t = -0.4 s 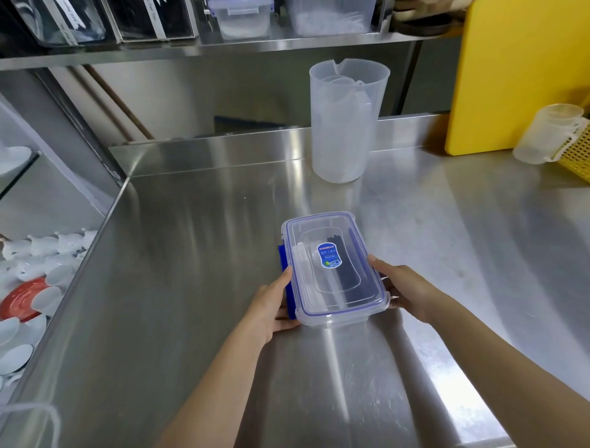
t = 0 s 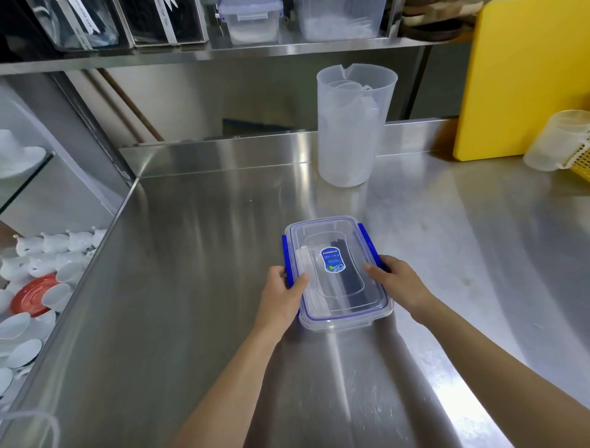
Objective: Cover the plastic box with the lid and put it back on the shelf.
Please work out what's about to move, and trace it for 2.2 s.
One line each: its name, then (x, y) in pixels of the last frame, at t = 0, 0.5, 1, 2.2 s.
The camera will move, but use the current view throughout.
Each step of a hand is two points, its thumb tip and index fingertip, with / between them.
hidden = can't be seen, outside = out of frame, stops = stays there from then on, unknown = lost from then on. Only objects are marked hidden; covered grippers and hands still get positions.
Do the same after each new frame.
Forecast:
clear plastic box with blue-latched lid: (336, 273) (335, 273) (336, 273) outside
left hand: (304, 272)/(294, 271) (306, 275)/(291, 262) (319, 299)/(285, 275) outside
right hand: (365, 261)/(361, 262) (364, 261)/(363, 257) (365, 291)/(368, 261) outside

